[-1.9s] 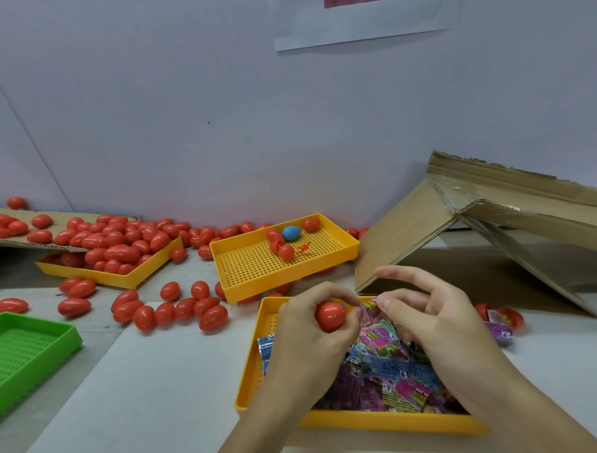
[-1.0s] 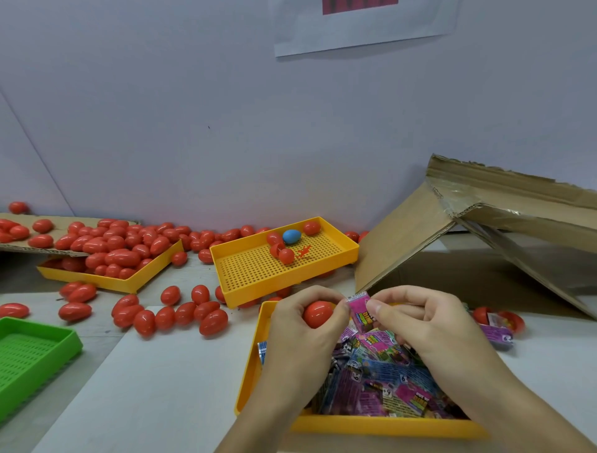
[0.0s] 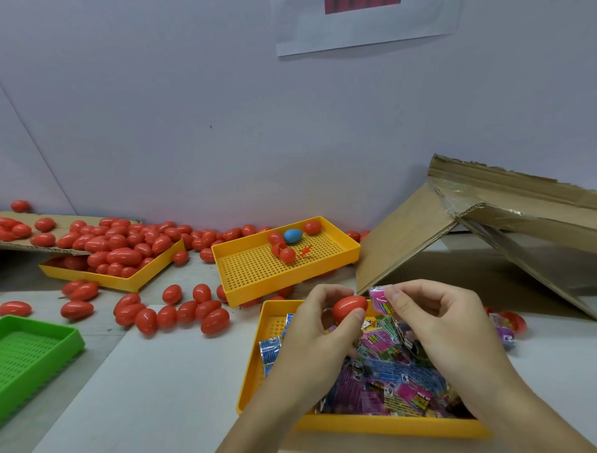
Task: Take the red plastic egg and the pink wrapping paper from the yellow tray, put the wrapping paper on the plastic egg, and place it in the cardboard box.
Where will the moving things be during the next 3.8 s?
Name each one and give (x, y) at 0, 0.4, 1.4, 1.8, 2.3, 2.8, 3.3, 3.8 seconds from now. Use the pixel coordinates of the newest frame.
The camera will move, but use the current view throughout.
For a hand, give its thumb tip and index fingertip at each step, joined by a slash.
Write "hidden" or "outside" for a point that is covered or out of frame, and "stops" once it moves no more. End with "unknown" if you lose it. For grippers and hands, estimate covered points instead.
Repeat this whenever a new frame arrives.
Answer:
left hand: (364, 309)/(359, 291) (380, 320)/(357, 294) (372, 314)/(355, 291) (372, 316)/(357, 293) (373, 319)/(361, 293) (375, 321)/(363, 293) (380, 322)/(369, 292) (381, 321)/(365, 292)
right hand: (396, 292)/(379, 293) (388, 294)/(372, 291) (385, 303)/(375, 288) (379, 304)/(387, 277) (381, 303)/(385, 273) (379, 305)/(381, 277) stops

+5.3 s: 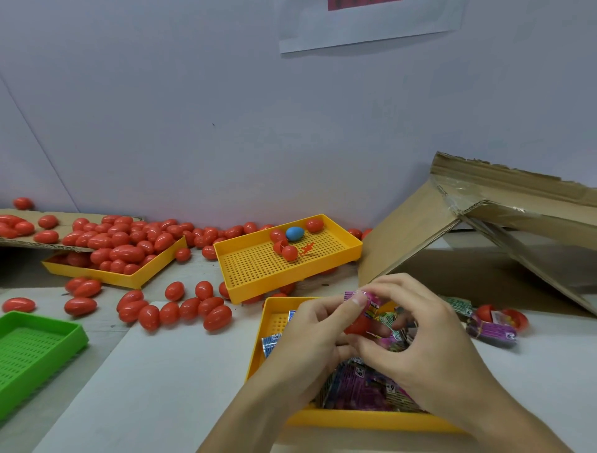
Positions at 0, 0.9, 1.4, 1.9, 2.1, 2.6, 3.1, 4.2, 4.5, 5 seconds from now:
red plastic egg: (360, 321) (366, 313) (361, 313) (363, 316) (368, 317) (368, 317) (358, 302) (361, 303) stops
pink wrapper sleeve: (363, 299) (371, 299) (365, 297) (369, 298) (367, 296) (365, 297) (355, 302) (353, 307) (356, 313) (359, 307)
left hand: (364, 295)/(382, 303) (359, 285)/(388, 312) (363, 290)/(385, 307) (368, 288)/(397, 318) (377, 291)/(398, 323) (375, 290)/(402, 317) (375, 293)/(394, 324) (378, 296)/(391, 304) (384, 310)/(393, 327) (377, 300)/(399, 316)

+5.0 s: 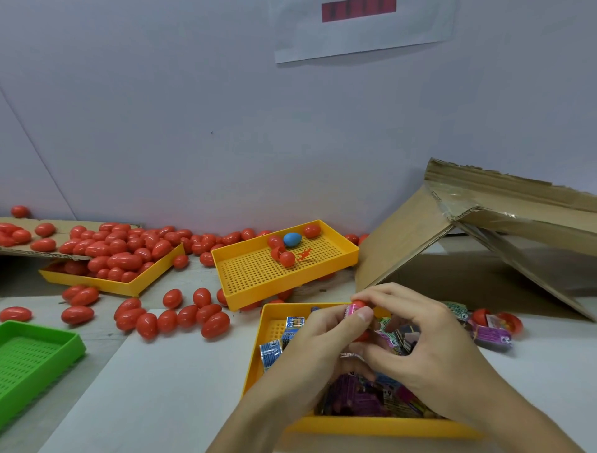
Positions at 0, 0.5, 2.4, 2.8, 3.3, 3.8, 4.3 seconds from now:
red plastic egg: (359, 312) (366, 309) (355, 303) (396, 208) (543, 192) hidden hidden
pink wrapper sleeve: (354, 313) (366, 307) (352, 309) (391, 209) (552, 193) hidden hidden
left hand: (372, 306)/(395, 321) (358, 292)/(374, 313) (363, 308)/(358, 296) (408, 213)/(393, 211) unknown
right hand: (354, 342)/(342, 305) (361, 339)/(351, 283) (354, 327)/(354, 288) (377, 299)/(376, 281) (378, 304)/(384, 295) (356, 334)/(343, 330) (352, 346)/(341, 347)

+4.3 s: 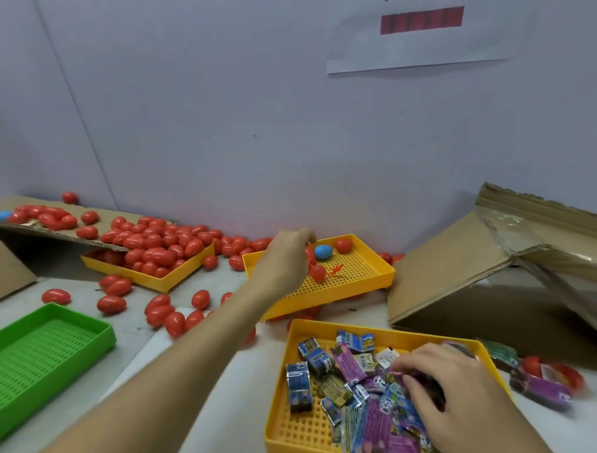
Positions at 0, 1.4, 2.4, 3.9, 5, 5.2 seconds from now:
red plastic egg: (309, 252) (370, 337) (396, 332) (343, 319) (356, 327) (352, 341)
pink wrapper sleeve: hidden hidden (408, 381) (408, 381) (422, 367) (427, 364)
left hand: (298, 248)/(311, 237) (378, 337)/(384, 316) (407, 352)/(388, 318) (360, 320)/(354, 314) (375, 325)/(366, 317) (364, 335)/(372, 333)
right hand: (387, 379)/(376, 379) (398, 364)/(394, 344) (409, 348)/(384, 315) (406, 360)/(397, 354) (414, 349)/(405, 352) (418, 343)/(413, 348)

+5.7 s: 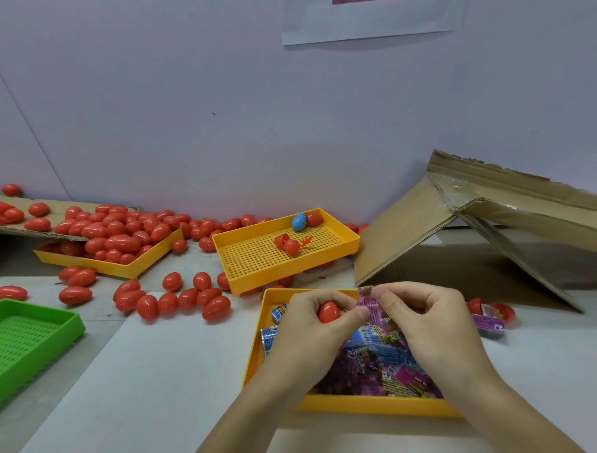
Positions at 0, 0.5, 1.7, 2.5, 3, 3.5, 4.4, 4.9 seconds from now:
red plastic egg: (328, 313) (321, 308) (318, 306) (329, 312) (324, 309) (350, 305) (357, 299) (359, 304)
pink wrapper sleeve: (371, 306) (355, 292) (358, 304) (364, 305) (359, 307) (382, 289) (367, 287) (372, 294)
left hand: (373, 307)/(368, 318) (369, 301)/(354, 311) (352, 291)/(358, 302) (363, 300)/(364, 308) (352, 294)/(356, 297) (369, 307)/(365, 286) (373, 304)/(350, 278) (380, 312)/(361, 290)
right hand: (376, 289)/(368, 289) (370, 295)/(366, 292) (371, 282)/(364, 328) (371, 297)/(359, 298) (367, 294)/(351, 300) (390, 278)/(380, 284) (377, 296)/(382, 274) (378, 306)/(371, 267)

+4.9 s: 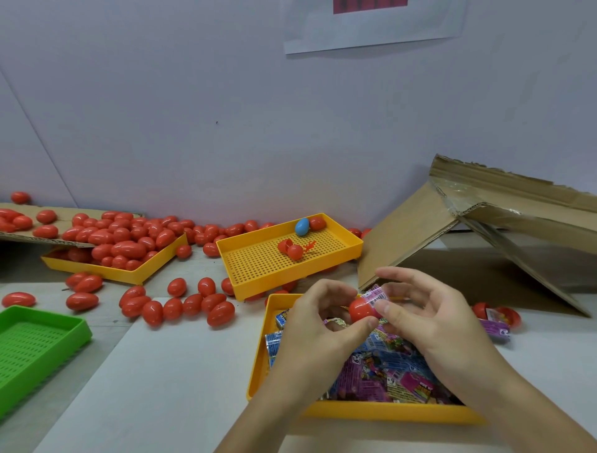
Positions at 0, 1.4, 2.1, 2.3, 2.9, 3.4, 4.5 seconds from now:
pink wrapper sleeve: (376, 299) (379, 299) (383, 305) (379, 301) (361, 300) (362, 304) (360, 307)
left hand: (384, 318)/(364, 295) (385, 318)/(371, 300) (389, 321)/(381, 291) (383, 315)/(383, 296) (371, 311)/(378, 298) (378, 308)/(380, 311) (384, 305)/(394, 343)
right hand: (382, 311)/(374, 272) (384, 307)/(376, 272) (375, 307)/(369, 277) (374, 308)/(370, 276) (348, 328)/(353, 289) (358, 329)/(352, 293) (359, 333)/(350, 298)

